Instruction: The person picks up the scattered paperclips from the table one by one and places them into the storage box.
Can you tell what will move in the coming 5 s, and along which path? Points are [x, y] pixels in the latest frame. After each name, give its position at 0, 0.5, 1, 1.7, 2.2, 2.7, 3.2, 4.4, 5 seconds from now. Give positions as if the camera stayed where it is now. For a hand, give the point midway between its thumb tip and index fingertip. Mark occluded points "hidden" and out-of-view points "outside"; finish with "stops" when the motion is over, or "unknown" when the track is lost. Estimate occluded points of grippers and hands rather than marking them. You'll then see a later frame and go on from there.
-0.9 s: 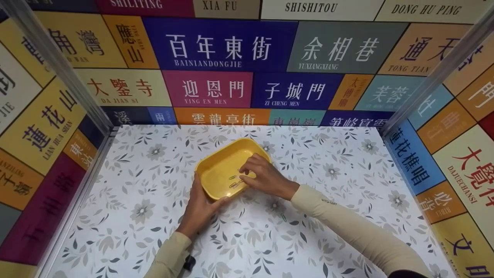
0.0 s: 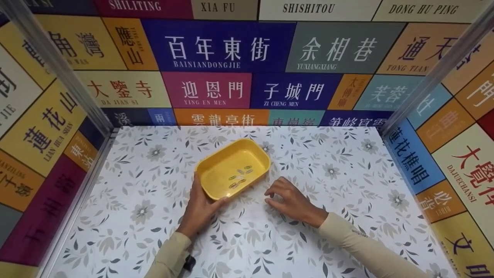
right hand: [270, 195] [276, 203] [281, 210] [287, 215] [289, 217] [289, 216] [286, 217] [283, 212] [288, 210]

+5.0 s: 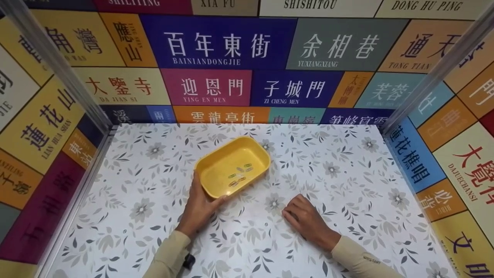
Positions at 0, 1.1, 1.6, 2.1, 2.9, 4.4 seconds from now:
green paperclip: [283, 212] [279, 194] [273, 185] [267, 177] [258, 170] [247, 167]
right hand: [288, 209] [285, 191] [279, 184] [272, 177] [263, 167] [252, 163]

